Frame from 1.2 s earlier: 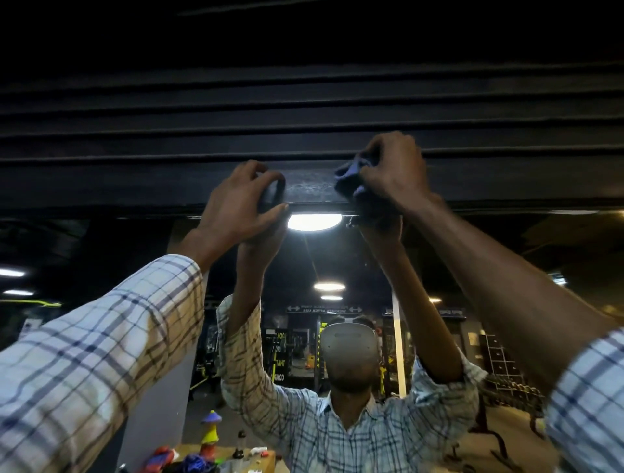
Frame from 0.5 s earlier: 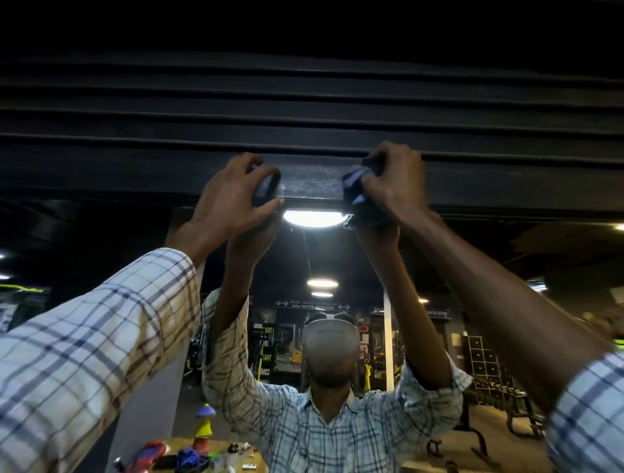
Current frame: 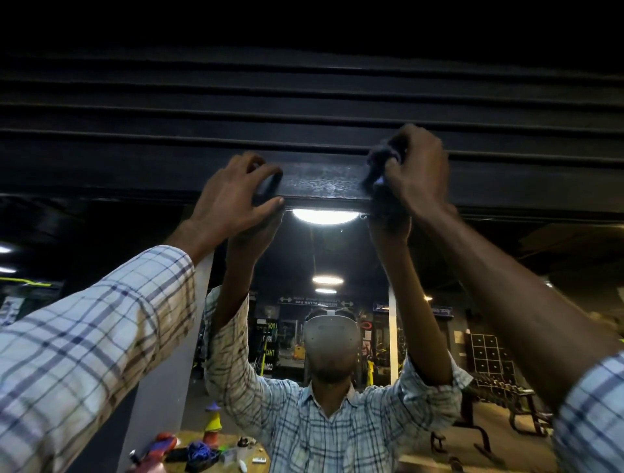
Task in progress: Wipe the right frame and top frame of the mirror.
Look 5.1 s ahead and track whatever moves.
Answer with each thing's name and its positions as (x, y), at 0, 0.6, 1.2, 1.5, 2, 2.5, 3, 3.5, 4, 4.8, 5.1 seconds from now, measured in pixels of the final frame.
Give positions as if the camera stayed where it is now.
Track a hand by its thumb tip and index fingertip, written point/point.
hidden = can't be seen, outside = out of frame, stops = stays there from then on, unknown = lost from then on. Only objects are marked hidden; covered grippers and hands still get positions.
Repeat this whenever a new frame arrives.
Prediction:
blue cleaning cloth: (380, 172) (311, 175) (251, 170) (214, 167) (128, 177) (59, 178) (16, 161) outside outside outside outside
left hand: (282, 202)/(276, 164) (215, 204)/(211, 162) (160, 199)/(162, 160) (138, 191)/(139, 156) (68, 194)/(68, 155) (14, 187)/(16, 150) outside outside outside outside outside
right hand: (389, 162)/(390, 150) (319, 165)/(322, 152) (262, 164)/(262, 152) (221, 155)/(225, 144) (128, 160)/(139, 154) (59, 163)/(66, 155) (16, 148)/(24, 142) outside outside outside outside

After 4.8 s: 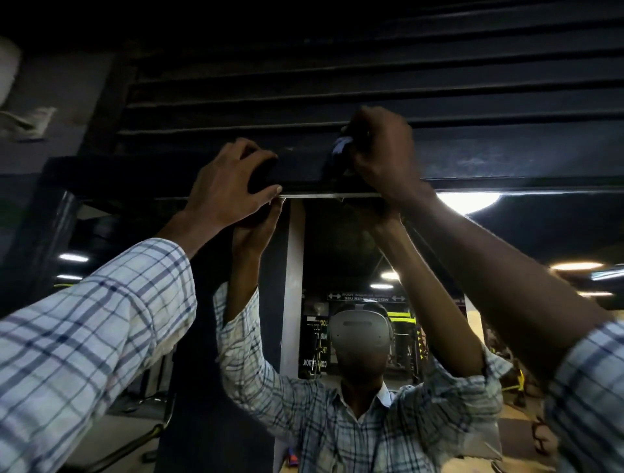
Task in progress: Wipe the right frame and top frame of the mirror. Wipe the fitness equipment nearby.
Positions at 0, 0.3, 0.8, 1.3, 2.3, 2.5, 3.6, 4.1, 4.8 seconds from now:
blue cleaning cloth: (340, 154) (291, 157) (199, 172) (135, 172) (26, 181) (16, 197) hidden hidden hidden
left hand: (280, 188)/(271, 150) (228, 189)/(222, 153) (147, 191)/(143, 159) (89, 197)/(82, 167) (20, 216)/(26, 198) (12, 220)/(22, 207) unknown
right hand: (339, 143)/(351, 138) (296, 147)/(299, 141) (200, 163)/(203, 152) (130, 165)/(138, 152) (19, 172)/(24, 163) (22, 185)/(19, 176) unknown

